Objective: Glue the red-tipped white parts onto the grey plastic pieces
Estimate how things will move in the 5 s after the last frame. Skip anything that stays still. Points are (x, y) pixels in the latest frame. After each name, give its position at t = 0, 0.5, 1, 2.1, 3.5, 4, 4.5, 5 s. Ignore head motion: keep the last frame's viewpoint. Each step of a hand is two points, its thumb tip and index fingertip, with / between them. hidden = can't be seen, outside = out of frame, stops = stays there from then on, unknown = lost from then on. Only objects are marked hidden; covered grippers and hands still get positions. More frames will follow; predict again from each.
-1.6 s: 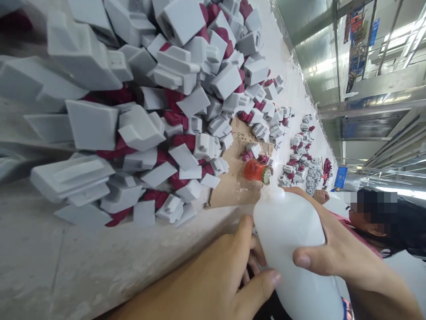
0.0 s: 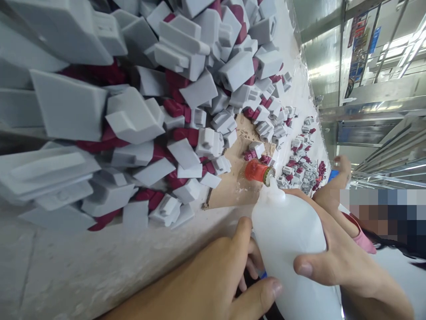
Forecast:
large white plastic glue bottle: (296, 256) (297, 255) (296, 254) (297, 254) (402, 231) (368, 163) (345, 146) (363, 152)
left hand: (284, 282)/(265, 263) (283, 287)/(264, 261) (283, 289)/(262, 264) (284, 289)/(265, 262) (278, 276)/(267, 253) (308, 315)/(274, 271) unknown
right hand: (287, 270)/(267, 203) (289, 267)/(268, 202) (291, 274)/(270, 203) (293, 275)/(270, 203) outside (396, 149)/(395, 159) (369, 140)/(364, 145) outside

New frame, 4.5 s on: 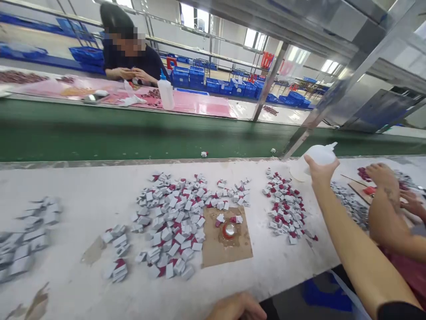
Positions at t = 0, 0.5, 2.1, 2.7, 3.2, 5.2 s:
red-tipped white part: (204, 154) (204, 154) (234, 225) (234, 226) (237, 226) (172, 148)
grey plastic piece: hidden hidden hidden hidden (179, 222) (170, 149)
red-tipped white part: (273, 150) (273, 150) (273, 150) (273, 150) (273, 150) (231, 172)
right hand: (317, 149)/(325, 150) (204, 160)/(206, 156) (243, 234)/(242, 228) (242, 234)/(240, 229) (244, 231)/(244, 227) (209, 163)/(213, 163)

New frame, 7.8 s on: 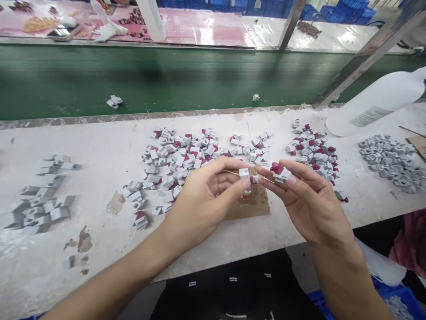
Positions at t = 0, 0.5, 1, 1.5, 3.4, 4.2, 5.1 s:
red-tipped white part: (280, 172) (260, 188) (254, 193) (266, 185) (139, 95) stops
grey plastic piece: (244, 175) (225, 174) (223, 180) (236, 180) (136, 99) stops
red-tipped white part: (256, 97) (256, 97) (256, 97) (256, 97) hidden (268, 191) (253, 191)
grey plastic piece: hidden hidden hidden hidden hidden (120, 172) (226, 216)
left hand: (253, 180)/(254, 173) (234, 180)/(232, 175) (231, 185)/(230, 180) (248, 187)/(249, 180) (138, 133)/(149, 125) (125, 171)/(131, 169) (224, 223)/(230, 218)
right hand: (285, 174)/(279, 165) (265, 190)/(259, 185) (260, 196)/(255, 190) (271, 187)/(270, 180) unknown

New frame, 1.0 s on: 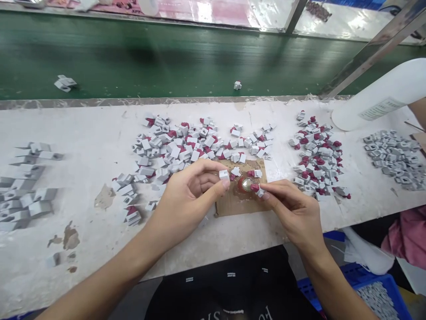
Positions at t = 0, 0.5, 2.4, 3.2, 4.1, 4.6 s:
red-tipped white part: (258, 189) (273, 181) outside stops
grey plastic piece: (224, 175) (242, 176) (117, 72) stops
red-tipped white part: (238, 85) (238, 85) hidden (270, 185) (257, 186) (274, 184)
grey plastic piece: hidden hidden hidden (125, 170) (226, 217) (254, 183)
left hand: (231, 180)/(231, 174) (252, 182)/(252, 175) (127, 120)/(140, 111) (108, 162)/(117, 160) (223, 220)/(230, 216) (265, 188)/(265, 184)
right hand: (262, 192)/(257, 186) (277, 183)/(276, 175) unknown

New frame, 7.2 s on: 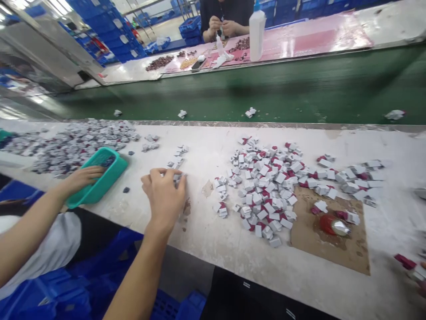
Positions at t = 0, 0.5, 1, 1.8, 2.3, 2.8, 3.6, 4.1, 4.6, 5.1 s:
red-tipped white part: hidden (368, 233) (370, 231) outside (343, 172) (298, 106) (287, 111) stops
grey plastic piece: (177, 179) (248, 195) (291, 207) outside (342, 171) (310, 145) (275, 118) stops
red-tipped white part: (395, 115) (395, 115) (395, 115) (395, 115) (395, 115) (313, 107) hidden hidden (379, 239) (373, 237)
grey plastic piece: hidden hidden hidden hidden hidden hidden hidden (177, 181) (239, 213) (282, 236)
left hand: (180, 175)/(180, 176) (247, 198)/(242, 193) (283, 214)/(286, 202) (395, 237)/(396, 233) (325, 178)/(324, 172) (293, 118)/(292, 109) (263, 167)/(266, 161) (178, 183)/(182, 182) (248, 214)/(240, 209) (293, 239)/(287, 243)

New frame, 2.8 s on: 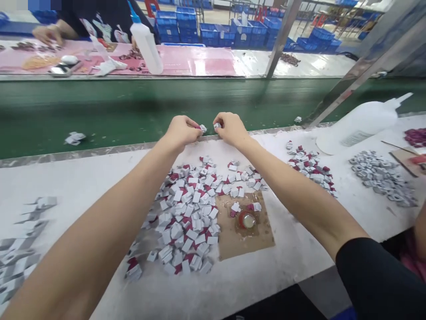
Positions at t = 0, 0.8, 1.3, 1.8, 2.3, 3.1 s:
red-tipped white part: (202, 128) (161, 147) stops
grey plastic piece: (191, 180) (156, 154) stops
red-tipped white part: (217, 126) hidden hidden (265, 236) (262, 237) (266, 237)
grey plastic piece: hidden hidden (32, 278) (156, 273) (201, 279) (228, 260)
left hand: (205, 137)/(201, 130) (174, 202)/(179, 192) (32, 282)/(51, 270) (164, 270)/(161, 262) (209, 278)/(211, 280) (232, 262)/(229, 255)

